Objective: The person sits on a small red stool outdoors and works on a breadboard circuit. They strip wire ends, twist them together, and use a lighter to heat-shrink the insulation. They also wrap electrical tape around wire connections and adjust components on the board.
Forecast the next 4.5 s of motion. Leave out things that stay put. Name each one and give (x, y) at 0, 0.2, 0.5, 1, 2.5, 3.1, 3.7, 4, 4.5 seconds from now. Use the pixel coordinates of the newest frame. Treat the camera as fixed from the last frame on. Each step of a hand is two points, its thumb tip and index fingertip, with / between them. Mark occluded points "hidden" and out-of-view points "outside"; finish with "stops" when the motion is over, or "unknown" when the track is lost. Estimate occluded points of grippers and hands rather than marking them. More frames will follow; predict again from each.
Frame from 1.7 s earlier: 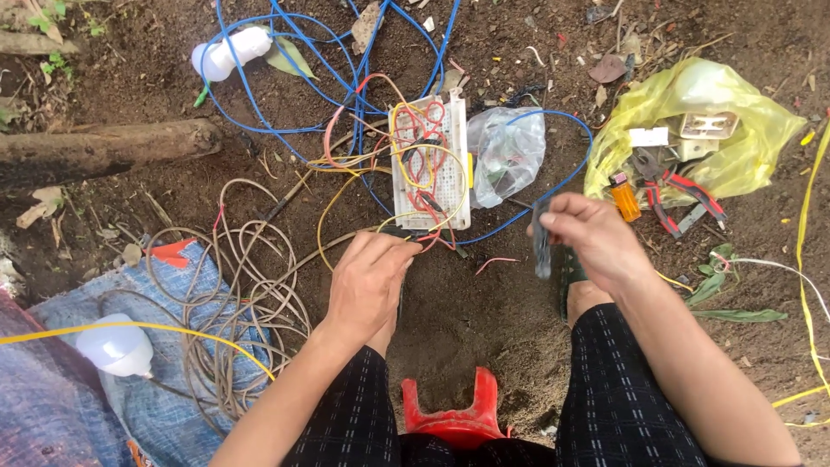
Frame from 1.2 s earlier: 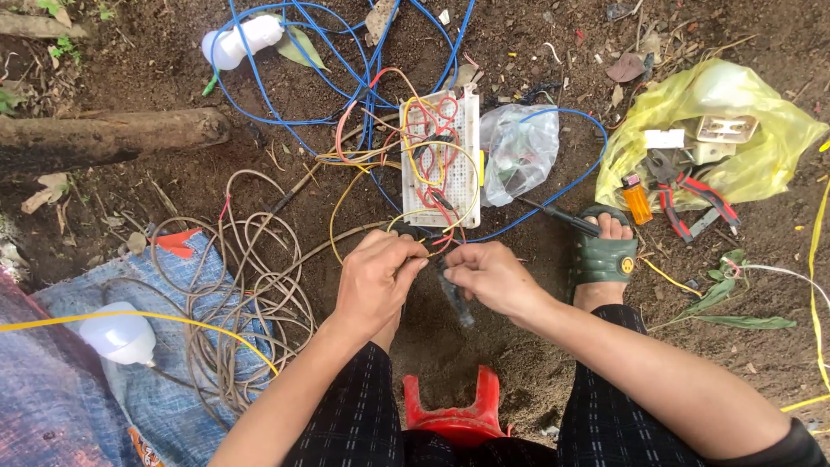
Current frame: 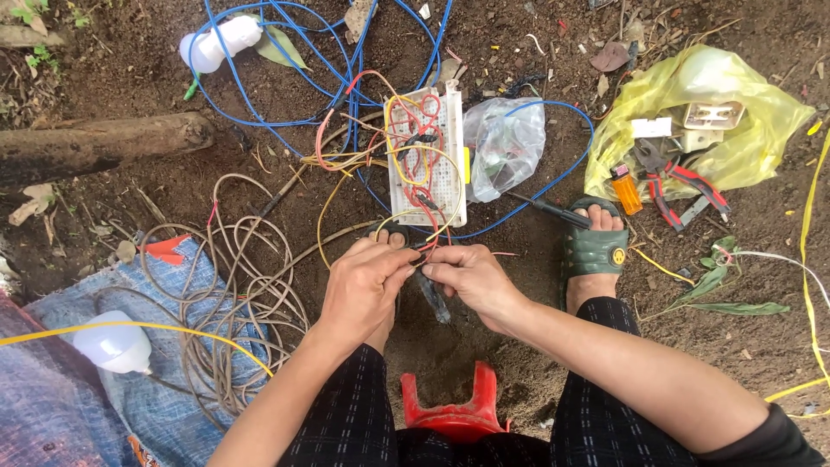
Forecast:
black tape strip: (433, 294) (430, 292) (420, 263) (422, 264) (434, 267) (429, 249) (438, 251) (447, 252) (440, 282)
left hand: (410, 266)/(415, 255) (411, 266)/(414, 253) (407, 265)/(411, 252) (413, 267)/(417, 262) (417, 274)/(421, 274) (414, 273)/(420, 273) (414, 271)/(419, 272) (414, 269)/(419, 270) (422, 273)/(425, 276)
right hand: (425, 272)/(418, 266) (425, 273)/(415, 262) (424, 271)/(414, 264) (426, 275)/(420, 277) (459, 273)/(442, 249) (441, 285)/(436, 255) (452, 283)/(447, 265) (439, 281)/(441, 275) (442, 268)/(428, 270)

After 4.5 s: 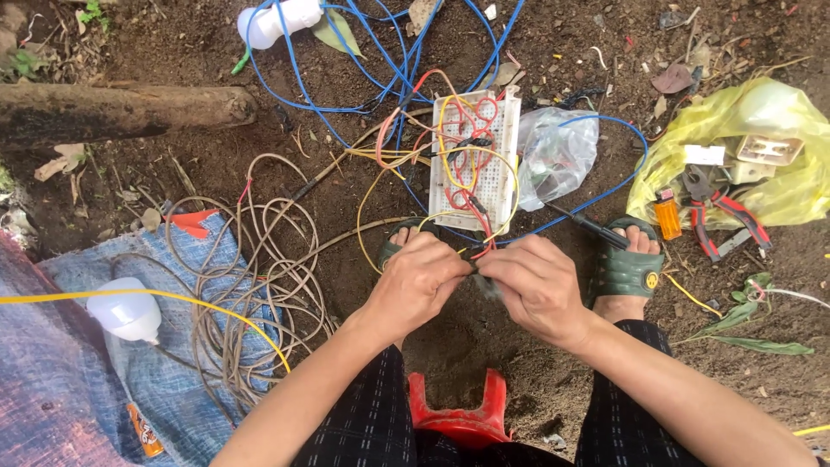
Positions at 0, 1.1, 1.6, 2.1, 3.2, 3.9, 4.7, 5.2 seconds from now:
black tape strip: (482, 282) (462, 230) (460, 231) (457, 232) (447, 214) (460, 214) (461, 221) (468, 228)
red and yellow wires: (480, 243) (467, 229) (468, 233) (464, 234) (459, 229) (464, 228) (469, 233) (470, 233)
left hand: (463, 271)/(466, 275) (459, 258)/(462, 252) (463, 274)/(465, 267) (450, 267)/(453, 256) (437, 247)/(442, 254) (456, 251)/(459, 258) stops
right hand: (488, 268)/(474, 269) (480, 256)/(476, 250) (474, 263)/(459, 245) (458, 264)/(450, 264) (463, 271)/(463, 256) (449, 254)/(449, 277) (466, 261)/(469, 252) (472, 279)/(470, 261)

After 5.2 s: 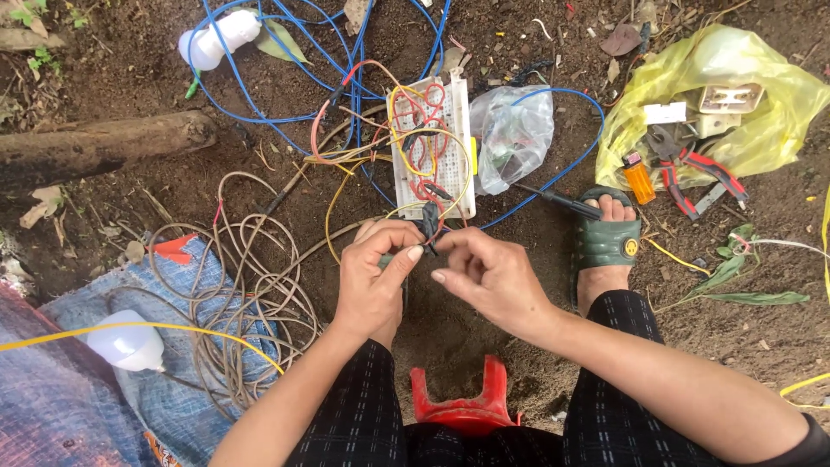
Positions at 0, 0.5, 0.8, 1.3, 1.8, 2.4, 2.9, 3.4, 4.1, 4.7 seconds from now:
black tape strip: (431, 224) (429, 269) (440, 284) (435, 260) (434, 271) (437, 274) (434, 271) (435, 270) (438, 273) (440, 275)
red and yellow wires: (434, 228) (430, 229) (430, 231) (433, 230) (429, 233) (426, 244) stops
left hand: (419, 246)/(421, 252) (417, 245)/(423, 252) (416, 244)/(419, 252) (422, 246)/(425, 253) (420, 306)/(424, 292) (440, 286)/(440, 293) (446, 288)/(443, 297) stops
right hand: (443, 275)/(439, 257) (444, 287)/(439, 295) (461, 296)/(462, 317) (450, 276)/(443, 265) (455, 293)/(448, 292) (456, 292)/(452, 272) (451, 285)/(454, 273) (448, 280)/(453, 273) (468, 284)/(457, 280) (451, 273)/(451, 272)

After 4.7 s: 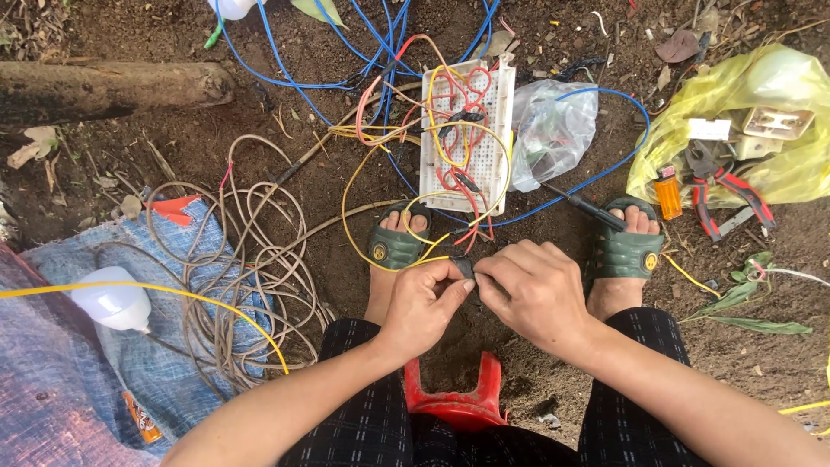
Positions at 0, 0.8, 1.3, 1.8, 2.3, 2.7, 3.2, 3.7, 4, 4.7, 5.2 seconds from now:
black tape strip: (464, 270) (466, 279) (472, 276) (459, 260) (461, 270) (455, 259) (457, 258) hidden hidden hidden (457, 457)
white circuit board: (467, 137) (467, 137) (467, 137) (467, 137) (467, 137) (472, 178) (473, 262) (448, 333) (445, 356) (473, 377) (490, 328)
red and yellow wires: (456, 239) (461, 240) (462, 239) (461, 236) (461, 226) (459, 220) (462, 259) (460, 322) (464, 366) (451, 413) (482, 363)
left hand: (469, 283)/(468, 292) (451, 259)/(452, 255) (454, 258)/(456, 256) (451, 258)/(452, 258) (453, 262)/(449, 260) (453, 273)/(444, 273) (460, 307)/(450, 299) (449, 347)/(446, 332) (430, 456)/(448, 439) outside outside/(446, 463)
right hand: (478, 269)/(477, 268) (486, 283)/(480, 288) (496, 280)/(482, 288) (485, 262)/(464, 261) (464, 250)/(460, 256) (466, 257)/(460, 250) (466, 264)/(470, 256) (456, 323)/(456, 318) (448, 355)/(462, 349) outside (484, 466)/(490, 454)

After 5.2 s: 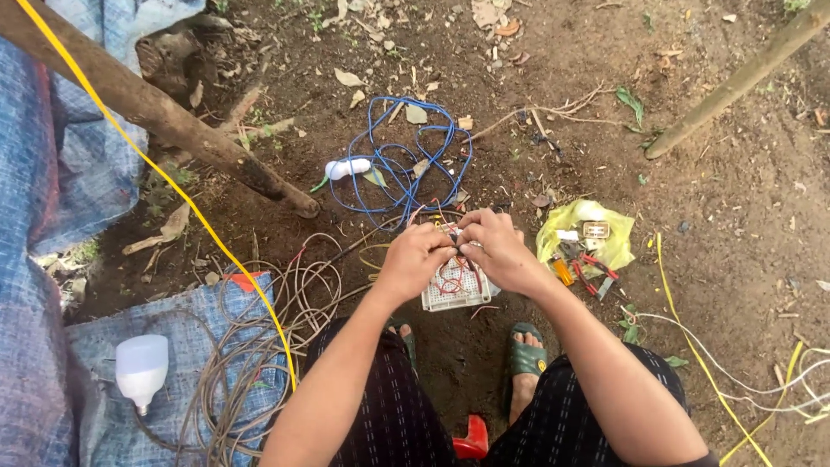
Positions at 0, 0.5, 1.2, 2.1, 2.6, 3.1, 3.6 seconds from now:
black tape strip: (454, 239) (458, 243) (447, 241) (441, 235) (442, 241) (447, 246) (475, 247)
white circuit board: (455, 272) (468, 271) (458, 264) (449, 255) (437, 246) (456, 255) (449, 254)
red and yellow wires: (455, 252) (455, 250) (442, 250) (433, 244) (427, 230) (441, 237) (452, 247)
left hand: (454, 252)/(450, 253) (451, 243)/(455, 244) (443, 239)/(449, 237) (435, 229)/(441, 225) (429, 224)/(436, 223) (447, 237)/(454, 235) (448, 243)/(452, 237)
right hand: (464, 251)/(465, 250) (471, 247)/(456, 231) (461, 241)/(455, 232) (445, 247)/(448, 240) (466, 260)/(460, 257) (457, 240)/(457, 231) (458, 246)/(456, 234)

